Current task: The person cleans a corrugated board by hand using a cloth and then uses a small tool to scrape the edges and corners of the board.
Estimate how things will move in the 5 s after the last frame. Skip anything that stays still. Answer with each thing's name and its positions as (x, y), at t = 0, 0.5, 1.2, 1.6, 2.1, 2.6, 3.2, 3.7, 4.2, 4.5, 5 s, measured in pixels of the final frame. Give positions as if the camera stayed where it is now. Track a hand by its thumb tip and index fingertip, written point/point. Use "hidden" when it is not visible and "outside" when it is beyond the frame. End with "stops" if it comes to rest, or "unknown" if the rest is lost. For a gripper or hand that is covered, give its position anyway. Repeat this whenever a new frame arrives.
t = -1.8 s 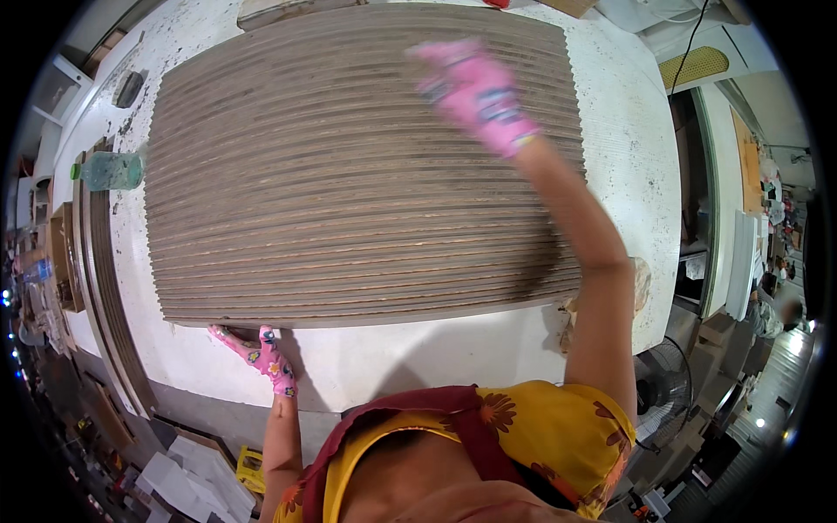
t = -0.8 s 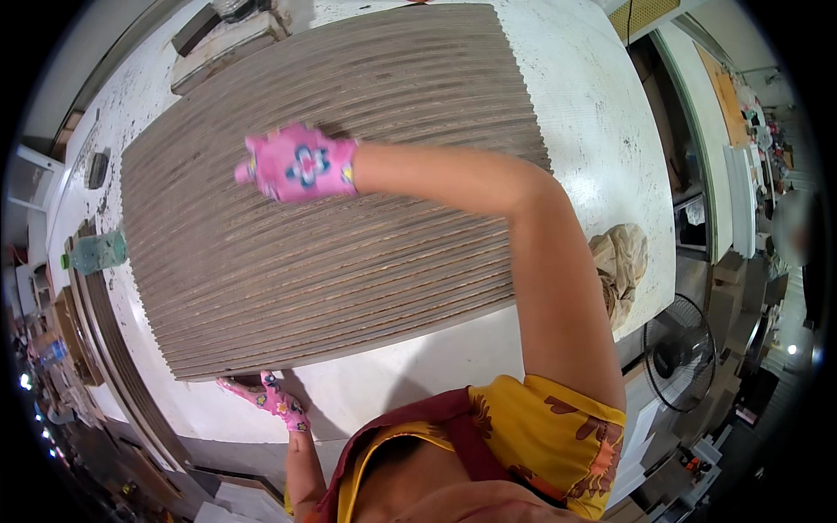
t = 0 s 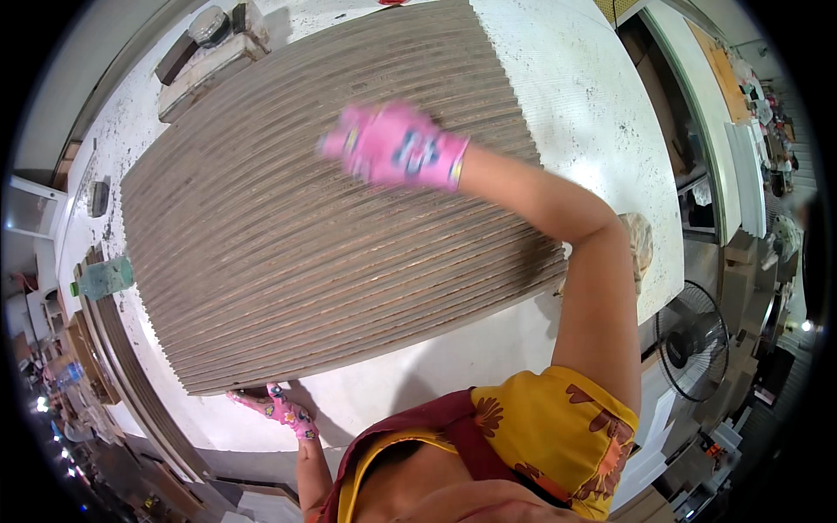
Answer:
small piece of sandpaper: (523, 14) (541, 60) (562, 141) (564, 187) (518, 137) (456, 82) (376, 46) (284, 90) (214, 140) (184, 167) (199, 140)
left hand: (269, 381)/(231, 391) (267, 383)/(232, 389) (262, 375)/(230, 383) (265, 373)/(229, 384) (270, 369)/(229, 384) (284, 364)/(235, 383) (287, 362)/(240, 378) (307, 366)/(262, 366) (292, 360)/(245, 373) (302, 355)/(254, 368) (317, 352)/(285, 351)
right hand: (368, 136)/(353, 126) (439, 165)/(424, 150) (555, 144)/(553, 125) (562, 190)/(561, 168) (401, 295)/(389, 285) (427, 95)/(425, 73) (352, 60)/(350, 39) (192, 241)/(179, 236) (212, 373)/(202, 373) (185, 178)/(176, 164) (187, 360)/(184, 361)

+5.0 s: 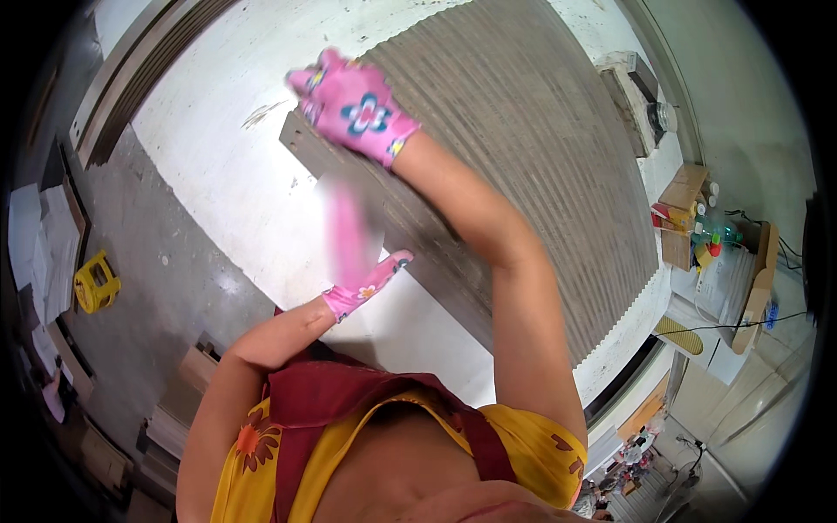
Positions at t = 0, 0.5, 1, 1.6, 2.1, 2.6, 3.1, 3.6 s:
small piece of sandpaper: (594, 114) (609, 128) (622, 140) (605, 238) (579, 317) (408, 332) (421, 337) (395, 270)
left hand: (404, 258)/(362, 210) (396, 259)/(386, 246) (403, 246)/(355, 195) (401, 244)/(349, 188) (393, 229)/(347, 183) (383, 325)/(389, 286) (389, 326)/(402, 310) (358, 244)/(333, 193)
right hand: (328, 90)/(317, 81) (462, 85)/(459, 59) (618, 144)/(629, 135) (456, 227)/(452, 209) (586, 316)/(597, 307) (414, 336)/(429, 311) (422, 337)/(438, 318) (386, 270)/(404, 242)

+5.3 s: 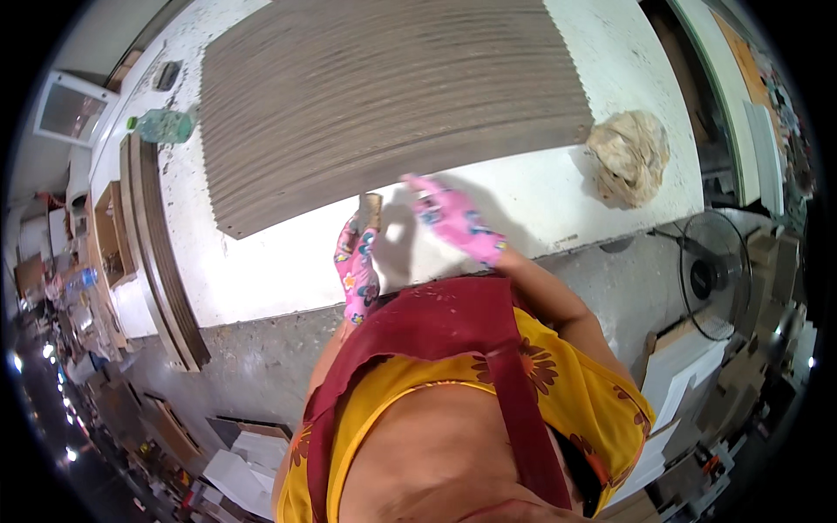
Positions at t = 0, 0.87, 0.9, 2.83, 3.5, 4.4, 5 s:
small piece of sandpaper: (370, 211) (203, 249) stops
crumpled beige cloth: (628, 158) (621, 139) (609, 135) (536, 71) (446, 51) (561, 1) outside
left hand: (366, 229)/(354, 214) (223, 242)/(195, 255) (233, 240)/(202, 248) (256, 223)/(231, 203) (270, 226)/(238, 172) (270, 232)/(240, 177) (239, 71)/(230, 54)
right hand: (431, 199)/(422, 170) (626, 142)/(639, 133) (606, 139)/(621, 127) (522, 83)/(539, 59) (462, 72)/(465, 51) outside outside

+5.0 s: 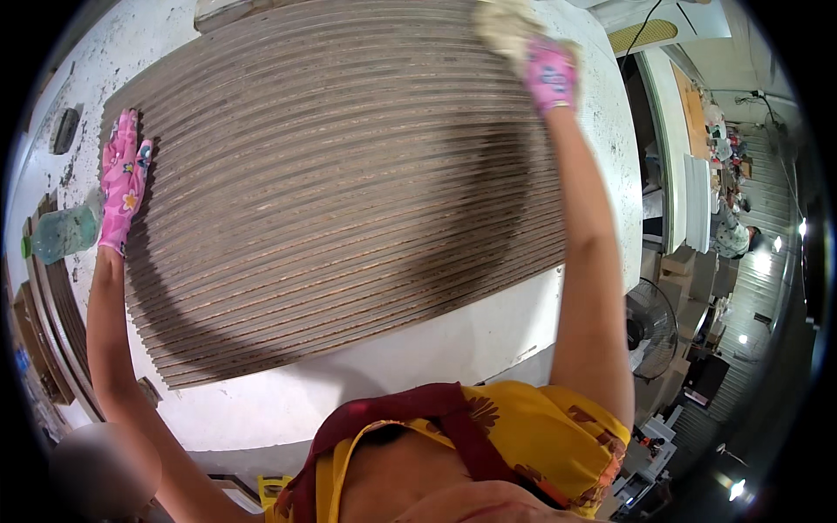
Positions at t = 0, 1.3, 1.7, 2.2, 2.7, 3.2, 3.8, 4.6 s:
crumpled beige cloth: (513, 31) (454, 15) (481, 15) (300, 5) (519, 8) (444, 18) (574, 47) (435, 49)
right hand: (525, 56)/(529, 47) (470, 12)/(465, 1) (493, 19)/(493, 12) outside (529, 26)/(526, 23) outside (579, 41)/(592, 41) (426, 47)/(413, 40)

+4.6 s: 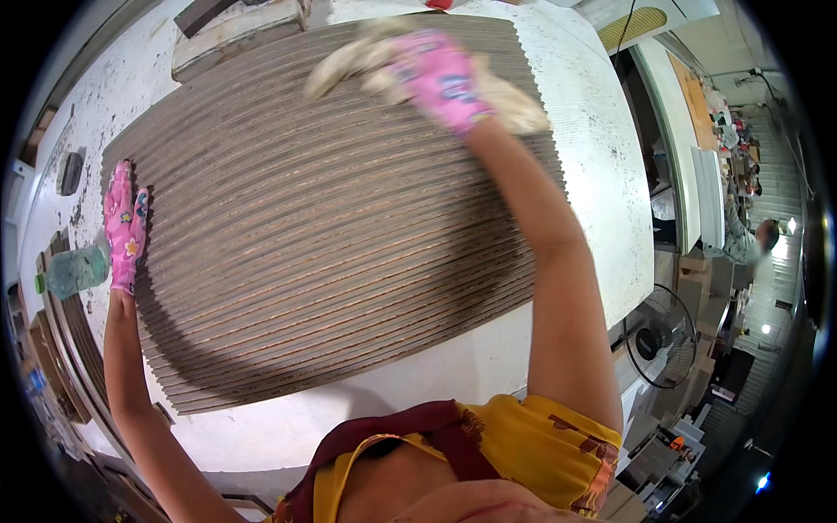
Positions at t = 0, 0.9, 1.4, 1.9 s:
crumpled beige cloth: (405, 72) (595, 117) (557, 125) (412, 237)
left hand: (140, 189)/(127, 162) (149, 178)/(135, 152) (149, 174)/(136, 148) (203, 328)/(175, 252)
right hand: (394, 72)/(383, 66) (583, 103)/(593, 96) (550, 165)/(558, 159) (452, 251)/(449, 229)

